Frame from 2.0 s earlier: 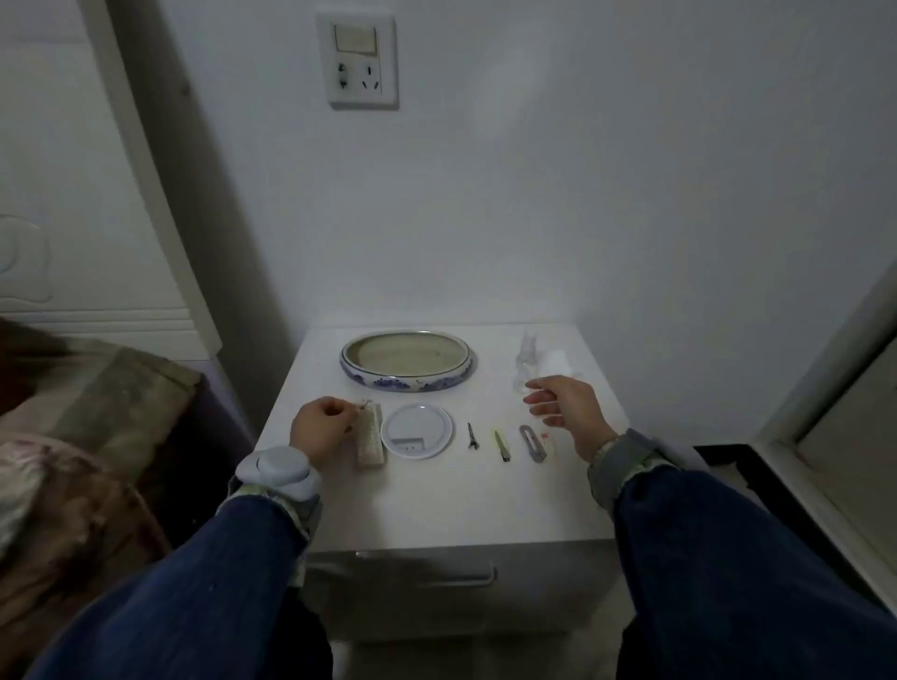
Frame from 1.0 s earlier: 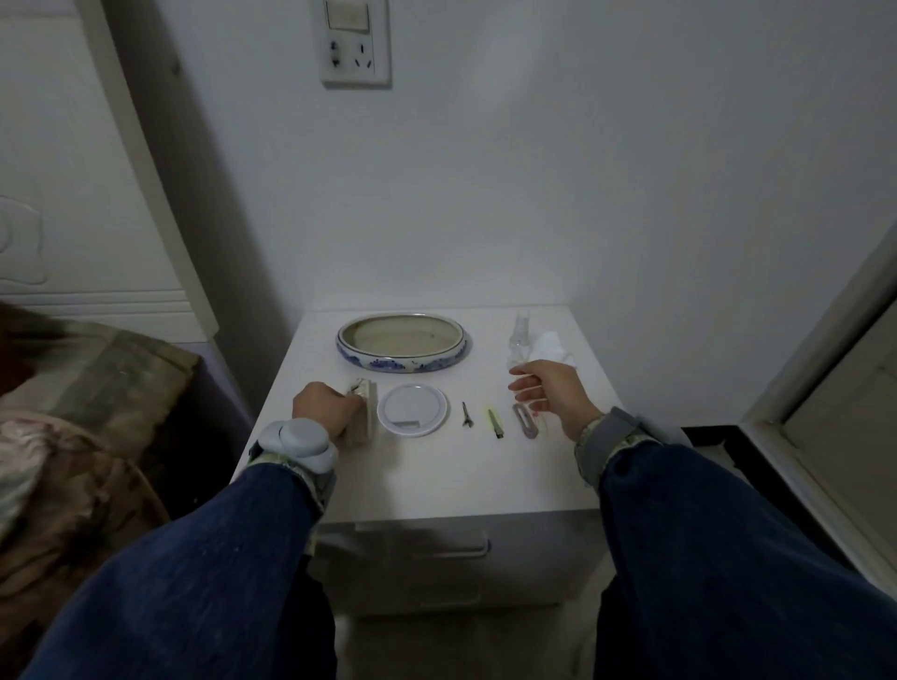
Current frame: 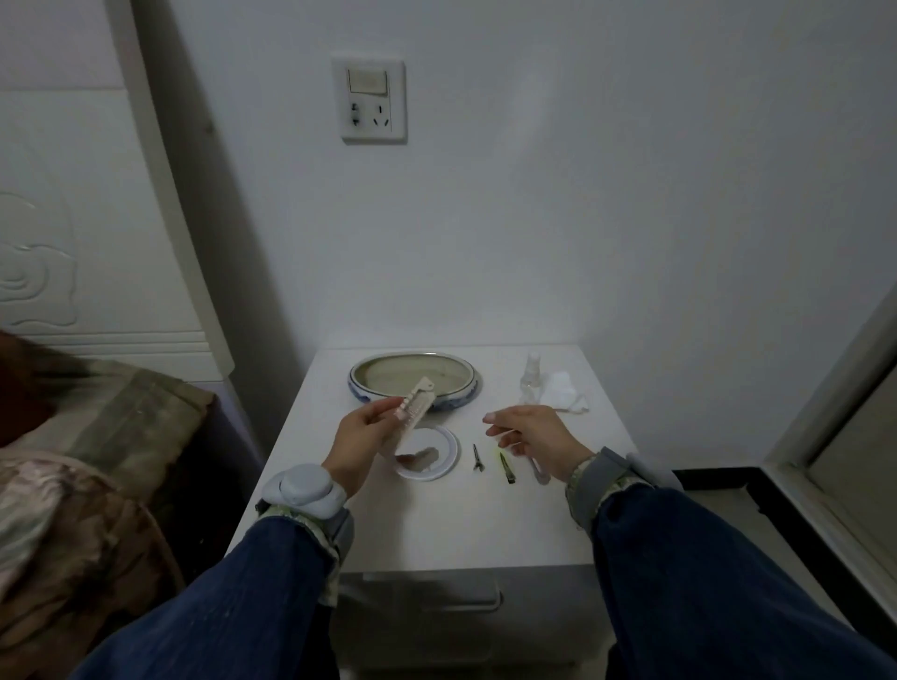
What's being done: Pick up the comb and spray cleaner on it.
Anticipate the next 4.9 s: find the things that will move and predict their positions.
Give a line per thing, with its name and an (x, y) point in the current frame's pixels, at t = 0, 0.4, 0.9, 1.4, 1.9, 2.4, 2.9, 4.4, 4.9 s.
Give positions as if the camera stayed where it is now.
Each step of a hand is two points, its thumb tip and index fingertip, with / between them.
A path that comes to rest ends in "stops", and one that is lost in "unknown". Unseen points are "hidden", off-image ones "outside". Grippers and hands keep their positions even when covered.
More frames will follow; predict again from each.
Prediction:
cream folding comb: (411, 411) (431, 419) (448, 428) (447, 415) (462, 406) (452, 399) (443, 422) (416, 391) (408, 405)
left hand: (402, 414)/(405, 401) (434, 432)/(434, 412) (447, 442)/(446, 418) (433, 416)/(437, 401) (415, 414)/(421, 405) (409, 402)/(412, 401) (397, 408)/(399, 412) (401, 403)/(405, 424) (393, 415)/(396, 440)
right hand: (485, 417)/(485, 422) (464, 423)/(462, 429) (461, 417)/(458, 421) (462, 406)/(458, 414) (477, 409)/(498, 418) (479, 399)/(471, 398) (479, 413)/(469, 415) (516, 370)/(535, 361) (526, 372)/(524, 390)

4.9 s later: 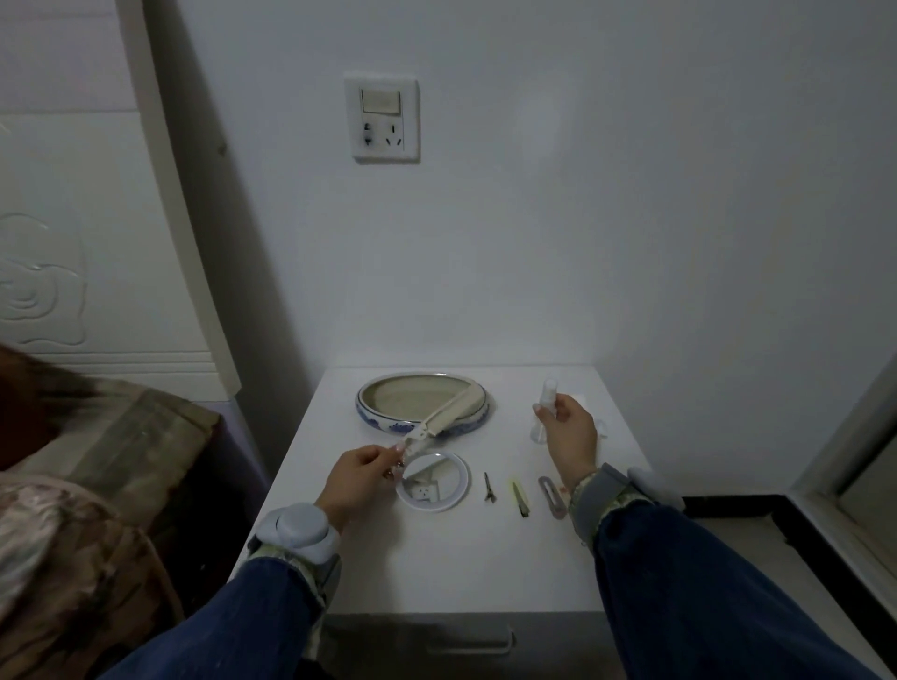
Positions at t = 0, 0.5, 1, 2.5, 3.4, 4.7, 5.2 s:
cream folding comb: (418, 437) (434, 462) (442, 463) (442, 463) (442, 463) (424, 451) (426, 460)
small clear spray bottle: (544, 412) (545, 416) (536, 420) (446, 427) (459, 422) (545, 436) (529, 441)
small clear bottle cap: (549, 390) (551, 395) (547, 393) (543, 425) hidden hidden hidden
left hand: (402, 441)/(404, 467) (414, 458)/(416, 457) (401, 444)/(393, 428) (444, 450)/(448, 435) (453, 447)/(454, 428) (405, 457)/(393, 465) (428, 465)/(415, 466)
right hand: (540, 396)/(539, 416) (542, 403)/(539, 423) (529, 406)/(531, 410) (533, 425)/(537, 439) (486, 407)/(479, 416) (529, 423)/(505, 418) (511, 436)/(508, 401)

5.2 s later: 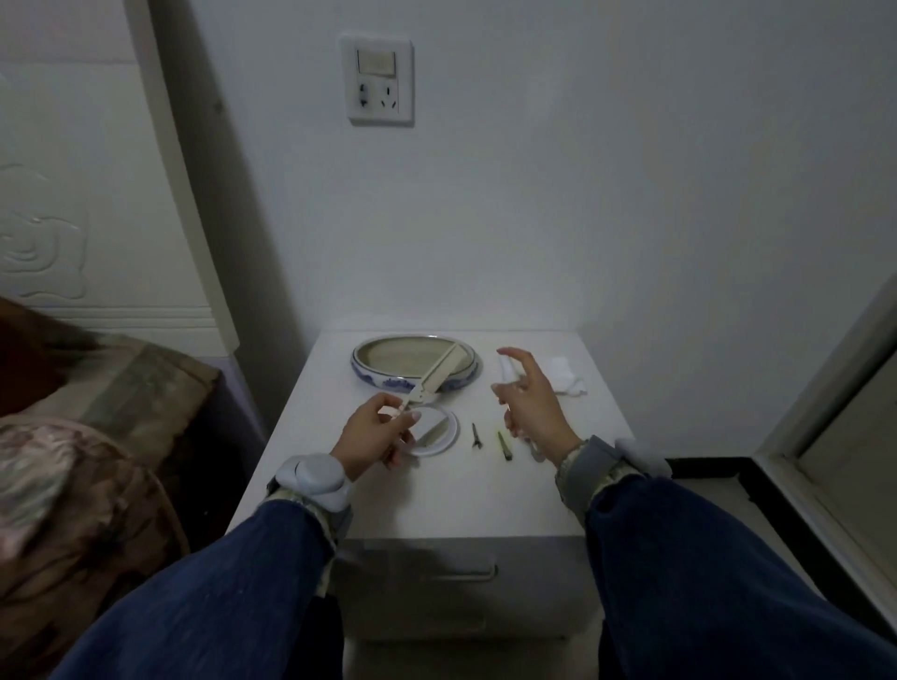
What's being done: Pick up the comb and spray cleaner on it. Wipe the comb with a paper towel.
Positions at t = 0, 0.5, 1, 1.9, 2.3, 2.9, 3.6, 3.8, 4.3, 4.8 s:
cream folding comb: (419, 394) (439, 397) (444, 378) (435, 376) (419, 378) (415, 379) (414, 379) (416, 380) (418, 380) (412, 385)
small clear spray bottle: (513, 388) (501, 383) (500, 362) (539, 331) (519, 367) (502, 366) stops
white paper towel: (561, 376) (561, 376) (561, 376) (561, 376) (561, 376) (561, 376) (561, 376) (561, 376) (561, 376) (543, 355)
left hand: (419, 410)/(407, 413) (426, 397)/(433, 411) (435, 377)/(438, 394) (425, 376)/(426, 401) (410, 379)/(413, 404) (407, 380)/(408, 405) (403, 381)/(406, 404) (406, 380)/(409, 403) (408, 381)/(413, 405) (404, 387)/(406, 410)
right hand: (497, 384)/(495, 353) (499, 385)/(486, 348) (496, 370)/(488, 338) (524, 339)/(533, 301) (515, 350)/(522, 351) (501, 359)/(501, 369) (506, 354)/(507, 343) (535, 366)/(529, 339) (567, 380)/(563, 360) (547, 394)/(535, 387)

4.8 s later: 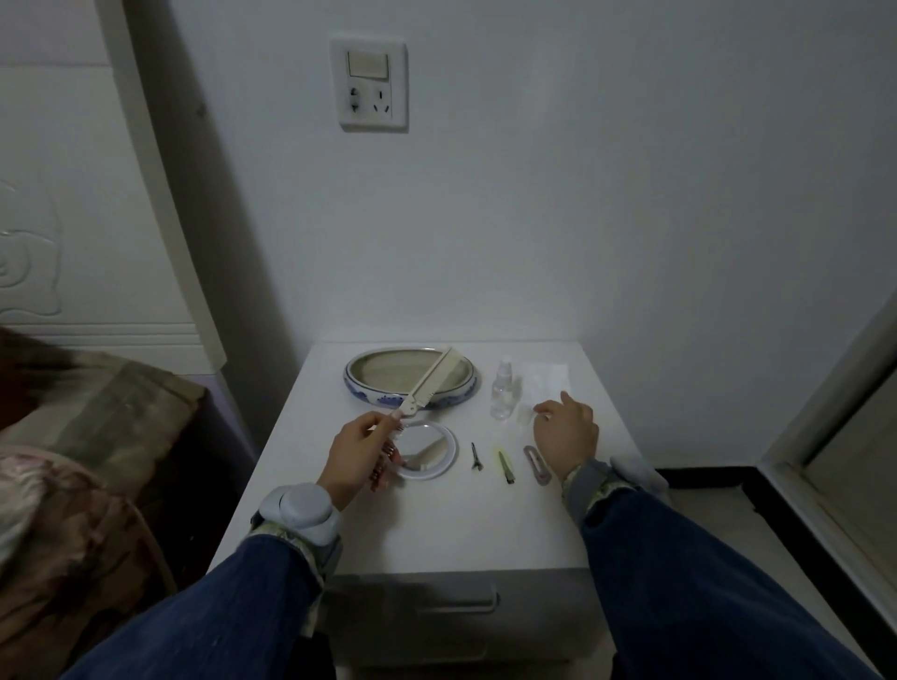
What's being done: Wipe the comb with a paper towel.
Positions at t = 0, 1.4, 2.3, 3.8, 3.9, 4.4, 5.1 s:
cream folding comb: (408, 407) (420, 411) (425, 397) (439, 443) (443, 449) (437, 440) (434, 434)
white paper towel: (549, 384) (560, 470) (512, 492) (502, 490) (502, 495) (501, 494) (503, 485)
left hand: (399, 409)/(401, 433) (406, 414)/(411, 439) (412, 405)/(422, 424) (427, 445)/(436, 459) (429, 449)/(438, 462) (420, 438)/(429, 454) (418, 435)/(430, 455)
right hand: (549, 412)/(537, 404) (561, 393)/(566, 397) (527, 410)/(535, 416) (511, 400)/(502, 404) (507, 400)/(502, 401) (511, 403)/(510, 408) (522, 399)/(508, 404)

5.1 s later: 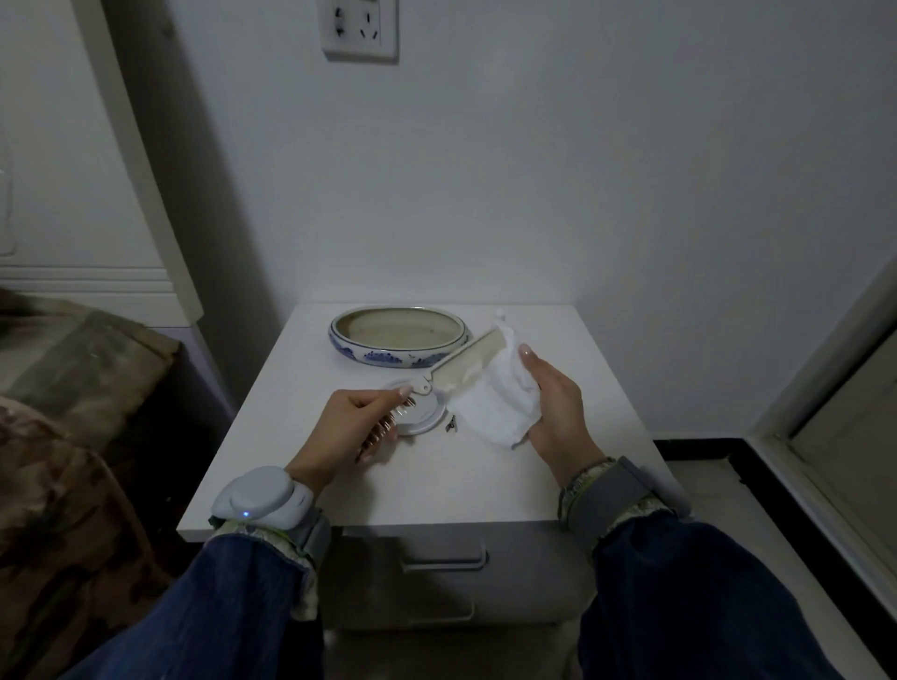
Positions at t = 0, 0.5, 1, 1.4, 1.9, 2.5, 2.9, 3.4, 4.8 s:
cream folding comb: (423, 386) (434, 397) (429, 389) (435, 394) (428, 397) (407, 376) (427, 396) (422, 404) (416, 413)
white paper towel: (499, 395) (498, 402) (501, 392) (493, 387) (496, 393) (491, 391) (492, 392) (491, 415) (491, 424)
left hand: (406, 386)/(418, 408) (418, 394)/(427, 410) (414, 391)/(421, 421) (417, 396)/(429, 416) (415, 397)/(422, 419) (393, 377)/(404, 408) (415, 397)/(422, 424) (409, 402)/(409, 431) (402, 410)/(396, 447)
right hand: (515, 351)/(501, 359) (505, 360)/(504, 363) (517, 348)/(498, 353) (507, 358)/(492, 353) (506, 362)/(508, 371) (508, 364)/(505, 371) (503, 361)/(494, 360) (499, 374)/(495, 381) (500, 382)/(492, 369)

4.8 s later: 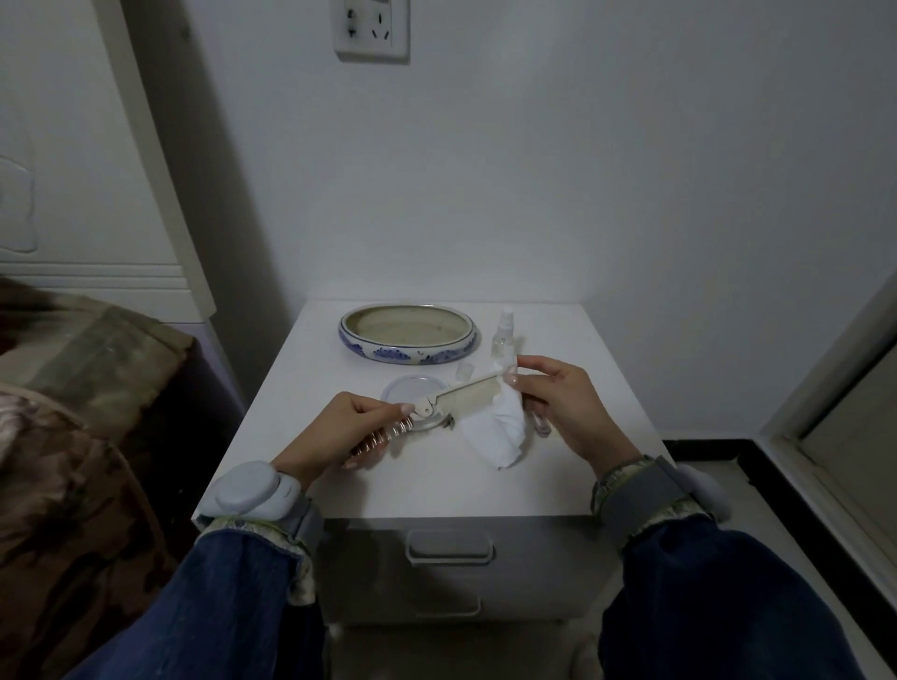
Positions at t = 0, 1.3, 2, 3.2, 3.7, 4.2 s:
cream folding comb: (425, 408) (427, 390) (433, 398) (425, 383) (438, 397) (434, 394)
white paper towel: (499, 419) (499, 390) (500, 400) stops
left hand: (412, 405)/(406, 441) (413, 390)/(416, 419) (419, 396)/(426, 419) (411, 385)/(418, 413) (428, 395)/(429, 431) (422, 391)/(425, 421)
right hand: (508, 378)/(501, 365) (521, 359)/(519, 357) (507, 371)/(531, 375) (505, 364)/(512, 363) (503, 366)/(523, 368) (502, 371)/(518, 371)

